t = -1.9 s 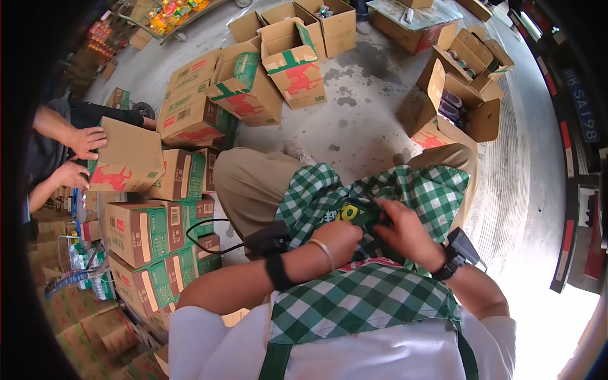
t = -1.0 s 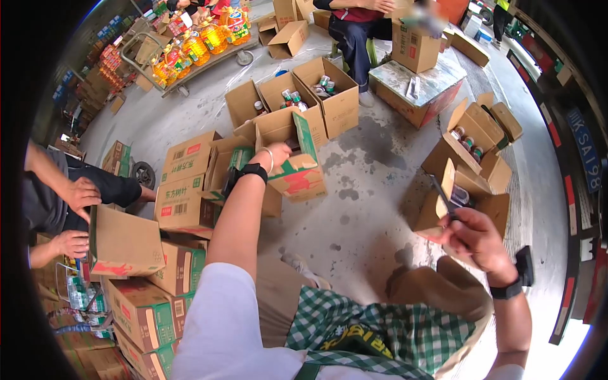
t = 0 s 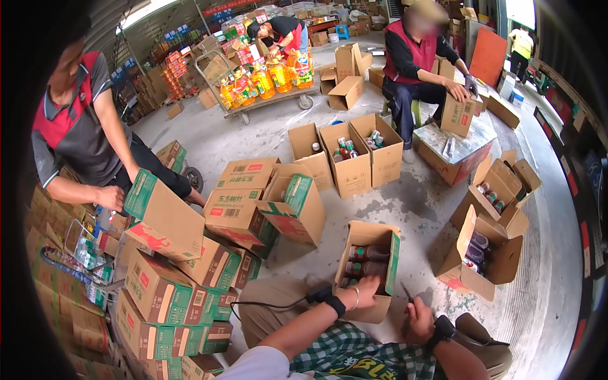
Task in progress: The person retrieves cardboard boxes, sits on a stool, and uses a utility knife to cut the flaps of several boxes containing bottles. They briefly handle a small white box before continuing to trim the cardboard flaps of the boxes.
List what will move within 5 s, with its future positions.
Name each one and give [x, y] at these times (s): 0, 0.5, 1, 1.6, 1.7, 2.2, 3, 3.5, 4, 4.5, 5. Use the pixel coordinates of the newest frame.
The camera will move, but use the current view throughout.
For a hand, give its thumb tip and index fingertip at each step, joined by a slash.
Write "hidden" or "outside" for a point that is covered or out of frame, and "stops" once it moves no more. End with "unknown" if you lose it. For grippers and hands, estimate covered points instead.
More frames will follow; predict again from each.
open cardboard box of green-capped tea bottles: [368, 269] [372, 265] [374, 263] [372, 262] [372, 262] [371, 262] [371, 262] [368, 255] [410, 249] [404, 253] [403, 253]
dark utility knife: [409, 297] [423, 304] [404, 308] [401, 309] [401, 309] [402, 312] [399, 313] [412, 315] [433, 293] [425, 296] [423, 300]
left hand: [375, 301]/[380, 278] [391, 298]/[393, 274] [364, 300]/[369, 288] [363, 295]/[365, 292] [363, 295]/[365, 292] [362, 295]/[364, 293] [362, 296]/[364, 294] [368, 289]/[366, 288] [405, 265]/[406, 256] [394, 290]/[387, 284] [392, 288]/[387, 286]
right hand: [408, 305]/[409, 308] [420, 311]/[420, 305] [406, 315]/[410, 315] [403, 316]/[407, 317] [403, 315]/[406, 317] [405, 321]/[407, 321] [402, 322]/[405, 320] [414, 317]/[416, 322] [434, 303]/[432, 306] [426, 306]/[429, 311] [423, 311]/[427, 313]

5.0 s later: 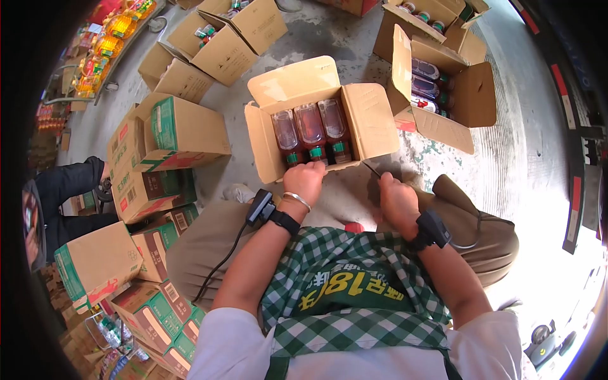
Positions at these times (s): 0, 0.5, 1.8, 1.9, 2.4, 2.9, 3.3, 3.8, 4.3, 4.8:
dark utility knife: [374, 171] [374, 174] [375, 173] [374, 172] [371, 172] [373, 174] [425, 147] [397, 140] [401, 143] [426, 135]
left hand: [325, 171]/[317, 172] [321, 174]/[321, 167] [319, 178]/[321, 169] [319, 177]/[320, 168] [319, 181]/[321, 171] [317, 180]/[317, 171] [388, 125]/[379, 106] [352, 175]/[337, 166] [363, 153]/[355, 150] [362, 160]/[353, 157]
right hand: [381, 187]/[388, 187] [380, 186]/[387, 189] [378, 184]/[384, 182] [377, 183]/[383, 181] [376, 182]/[380, 181] [380, 190]/[385, 184] [417, 170]/[413, 164] [413, 158]/[416, 158] [414, 152]/[425, 152] [413, 156]/[419, 157]

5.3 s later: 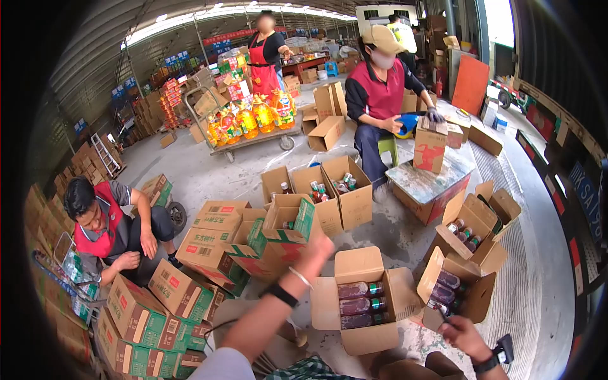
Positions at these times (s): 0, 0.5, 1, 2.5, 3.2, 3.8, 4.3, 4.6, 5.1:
open cardboard box of green-capped tea bottles: [362, 302] [362, 302] [362, 302] [357, 295] [326, 310] [327, 312] [323, 320] stops
dark utility knife: [445, 319] [474, 354] [478, 322] hidden [386, 282] [390, 303] [402, 304] outside outside
small pale gray box: hidden hidden hidden hidden hidden hidden [397, 303] outside hidden
left hand: [333, 254]/[329, 244] [296, 248]/[306, 257] [333, 226]/[332, 221] [320, 299]/[333, 290] [289, 315]/[293, 319] [302, 311]/[303, 315] [284, 318]/[284, 307] outside outside
right hand: [443, 327]/[441, 333] [473, 360]/[460, 366] [467, 328]/[472, 307] [419, 295]/[423, 281] [352, 316]/[355, 306] [396, 313]/[397, 310] [386, 314]/[388, 319] outside outside

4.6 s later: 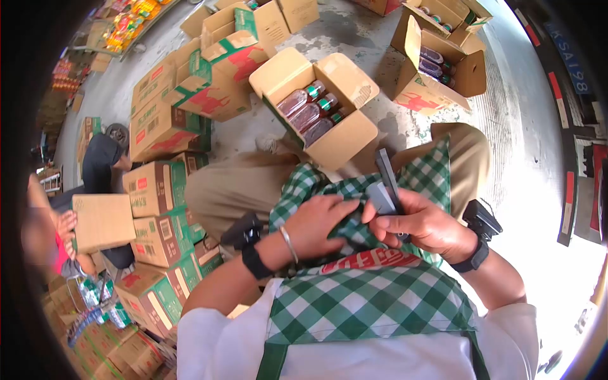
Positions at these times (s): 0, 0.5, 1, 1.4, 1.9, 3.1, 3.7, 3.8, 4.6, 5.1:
open cardboard box of green-capped tea bottles: [312, 109] [312, 109] [312, 109] [312, 109] [310, 107] [332, 102] [332, 103] [332, 103] [329, 80] [333, 85]
dark utility knife: [389, 185] [379, 167] [370, 151] [363, 141] [416, 124] [384, 115] [401, 107] [403, 106] [423, 97] [383, 108]
left hand: [340, 234]/[352, 204] [314, 213]/[341, 191] [336, 202]/[350, 181] [346, 147]/[341, 144] [356, 116]/[340, 111] [361, 129]/[356, 123] [359, 130]/[359, 127] [359, 130]/[359, 126] [376, 85]/[375, 72] [344, 120]/[342, 109]
right hand: [376, 220]/[365, 219] [345, 251]/[338, 232] [376, 224]/[372, 207] [361, 152]/[365, 144] [422, 132]/[411, 130] [395, 125]/[395, 120] [399, 138]/[399, 133] [397, 137]/[396, 132] [421, 109]/[418, 113] [396, 123]/[399, 121]

